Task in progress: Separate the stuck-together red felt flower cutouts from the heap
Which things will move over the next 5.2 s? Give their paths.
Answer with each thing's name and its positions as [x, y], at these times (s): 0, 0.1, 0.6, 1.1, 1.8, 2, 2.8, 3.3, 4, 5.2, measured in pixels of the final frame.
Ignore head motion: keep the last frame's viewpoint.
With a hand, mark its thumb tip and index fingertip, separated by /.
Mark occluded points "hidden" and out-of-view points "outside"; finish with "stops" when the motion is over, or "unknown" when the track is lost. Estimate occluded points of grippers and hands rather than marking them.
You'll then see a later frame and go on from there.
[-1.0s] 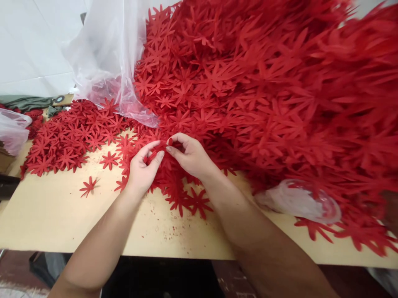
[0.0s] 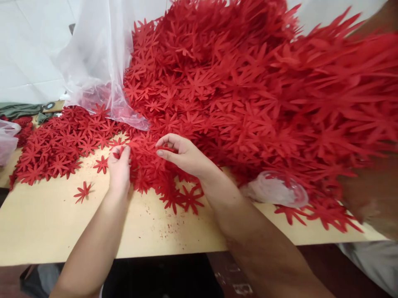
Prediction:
stuck-together red felt flower cutouts: hidden hidden [157, 160] [162, 174] [172, 184] [172, 182] [184, 172] [183, 165] [188, 164] [187, 168]
left hand: [133, 146]/[129, 151] [135, 145]/[129, 148] [160, 154]/[149, 150] [171, 174]/[162, 171] [177, 185]/[167, 189] [172, 183]/[167, 192] [179, 177]/[163, 187] [184, 168]/[181, 156] [178, 170]/[180, 156] [180, 163]/[171, 170]
right hand: [156, 151]/[158, 147] [164, 141]/[165, 139] [160, 168]/[159, 153] [166, 168]/[163, 170] [184, 164]/[184, 149] [165, 187]/[165, 182] [197, 155]/[198, 159] [190, 164]/[190, 173] [193, 165]/[195, 178] [193, 164]/[193, 163]

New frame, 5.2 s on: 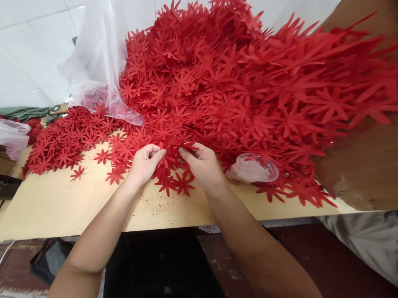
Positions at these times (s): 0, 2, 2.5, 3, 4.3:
stuck-together red felt flower cutouts: [173, 152] [157, 135] hidden hidden hidden
left hand: [168, 149]/[160, 156] [160, 143]/[161, 142] [113, 157]/[112, 150] [104, 159]/[100, 146] [137, 154]/[151, 141]

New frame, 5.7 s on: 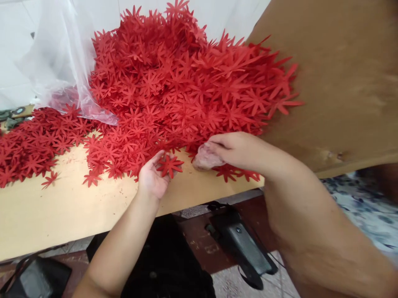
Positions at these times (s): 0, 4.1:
left hand: [158, 158]/[164, 152] [94, 156]/[102, 131]
right hand: [201, 144]/[211, 155] [92, 180]/[86, 139]

